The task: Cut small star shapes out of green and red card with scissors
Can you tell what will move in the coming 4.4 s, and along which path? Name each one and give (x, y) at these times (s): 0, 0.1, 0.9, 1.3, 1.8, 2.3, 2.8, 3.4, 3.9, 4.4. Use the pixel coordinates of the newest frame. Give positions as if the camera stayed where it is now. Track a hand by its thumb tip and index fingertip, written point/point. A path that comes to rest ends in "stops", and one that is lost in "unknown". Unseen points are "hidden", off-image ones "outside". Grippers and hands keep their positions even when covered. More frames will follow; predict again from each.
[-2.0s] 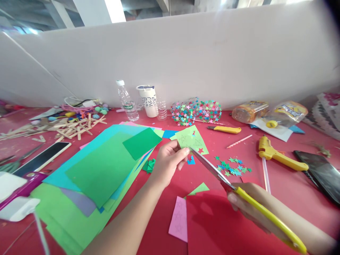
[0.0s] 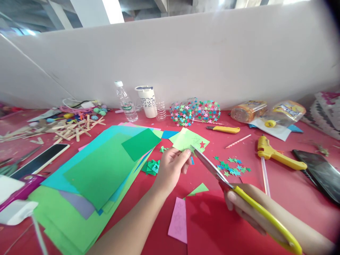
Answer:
light green card with star cutouts: (191, 142) (192, 142) (192, 142) (191, 142) (191, 143) (195, 141) (198, 144) stops
left hand: (190, 150)/(190, 164) (190, 150)/(191, 164) (192, 151)/(194, 164) (190, 150)/(191, 164) (184, 146)/(184, 155) (188, 147)/(187, 152) (188, 148)/(188, 156) stops
right hand: (226, 191)/(231, 210) (225, 189)/(233, 211) (222, 188)/(233, 210) (224, 188)/(235, 208) (216, 190)/(235, 209) (216, 188)/(233, 206) (221, 196)/(235, 210) (224, 202)/(244, 216) (226, 193)/(236, 214) (222, 194)/(231, 215)

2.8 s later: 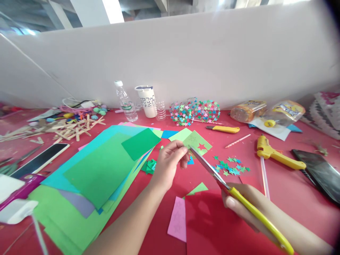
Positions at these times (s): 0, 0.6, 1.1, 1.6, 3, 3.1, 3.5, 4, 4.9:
left hand: (187, 148)/(187, 156) (187, 148)/(186, 155) (188, 149)/(187, 156) (188, 148)/(187, 155) (186, 149)/(184, 154) (187, 149)/(185, 154) (191, 151)/(190, 156) (193, 151)/(193, 156) (190, 152)/(191, 156)
right hand: (220, 195)/(233, 210) (222, 201)/(242, 215) (224, 192)/(235, 213) (221, 193)/(230, 214) (223, 190)/(234, 211) (224, 190)/(233, 211) (226, 195)/(239, 212) (221, 192)/(231, 212) (214, 193)/(236, 205)

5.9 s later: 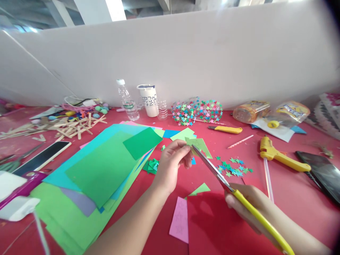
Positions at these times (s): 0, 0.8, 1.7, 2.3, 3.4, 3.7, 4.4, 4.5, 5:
left hand: (190, 146)/(189, 152) (193, 150)/(192, 155) (190, 150)/(189, 157) (190, 151)/(188, 157) (190, 151)/(188, 158) (188, 149)/(187, 155) (193, 152)/(191, 155) stops
right hand: (223, 193)/(234, 208) (225, 192)/(236, 209) (223, 196)/(238, 212) (221, 195)/(241, 210) (218, 195)/(241, 209) (225, 191)/(241, 211) (233, 196)/(241, 212) (232, 196)/(245, 212) (229, 192)/(236, 213)

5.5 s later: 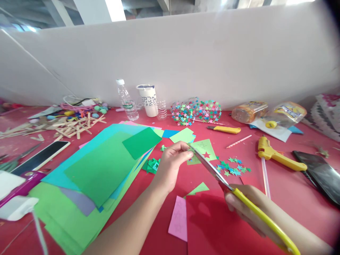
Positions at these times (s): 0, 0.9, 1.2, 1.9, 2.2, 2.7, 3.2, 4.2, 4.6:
yellow-handled scissors: (231, 189) (251, 167) (259, 163) (252, 165) (236, 171) (253, 168) (241, 180) (230, 183) (231, 184)
light green card with star cutouts: (202, 152) (221, 171) (225, 164) (222, 166) (216, 177) (214, 170) (209, 167) (184, 141) (183, 140)
small light green star: (190, 147) (202, 160) hidden hidden hidden hidden hidden (210, 173) (210, 173)
left hand: (192, 153)/(191, 156) (205, 162)/(203, 168) (205, 173)/(205, 179) (206, 171)/(204, 174) (211, 167)/(210, 172) (220, 178)/(220, 175) (220, 173)/(220, 182) (192, 147)/(191, 151) (192, 147)/(190, 151)
right hand: (223, 189)/(235, 208) (230, 174)/(251, 196) (234, 168)/(254, 191) (232, 170)/(251, 192) (225, 179)/(241, 191) (230, 172)/(244, 192) (222, 180)/(233, 192) (222, 192)/(239, 202) (221, 191)/(240, 202)

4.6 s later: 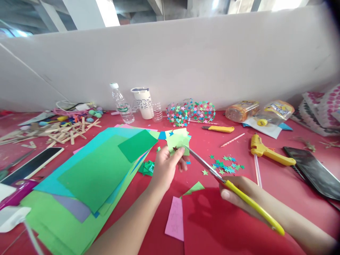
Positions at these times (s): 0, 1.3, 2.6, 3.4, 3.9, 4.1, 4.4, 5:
light green card with star cutouts: (177, 142) (178, 143) (177, 143) (177, 148) (179, 149) (179, 149) (179, 149) (181, 143)
left hand: (186, 148)/(184, 152) (186, 149)/(184, 154) (183, 149)/(185, 154) (185, 151)/(187, 161) (187, 151)/(188, 162) (188, 151)/(189, 160) (188, 151)/(189, 161) (186, 149)/(186, 152)
right hand: (215, 189)/(233, 199) (212, 186)/(234, 200) (220, 185)/(229, 203) (222, 191)/(227, 209) (215, 185)/(223, 209) (214, 185)/(223, 210) (211, 185)/(224, 209) (207, 187)/(227, 201)

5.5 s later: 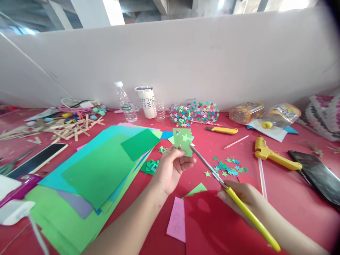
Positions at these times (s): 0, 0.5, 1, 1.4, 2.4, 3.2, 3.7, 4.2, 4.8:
light green card with star cutouts: (183, 142) (187, 135) (191, 138) (193, 140) stops
left hand: (186, 152)/(181, 150) (185, 148)/(183, 147) (185, 147)/(187, 152) (186, 149)/(188, 156) (187, 149)/(190, 153) (190, 150)/(192, 151) stops
right hand: (212, 193)/(231, 203) (210, 191)/(231, 202) (214, 194)/(230, 206) (218, 194)/(230, 208) (219, 194)/(231, 208) (223, 195)/(229, 209) (221, 194)/(231, 209) (219, 187)/(227, 208) (221, 188)/(230, 208)

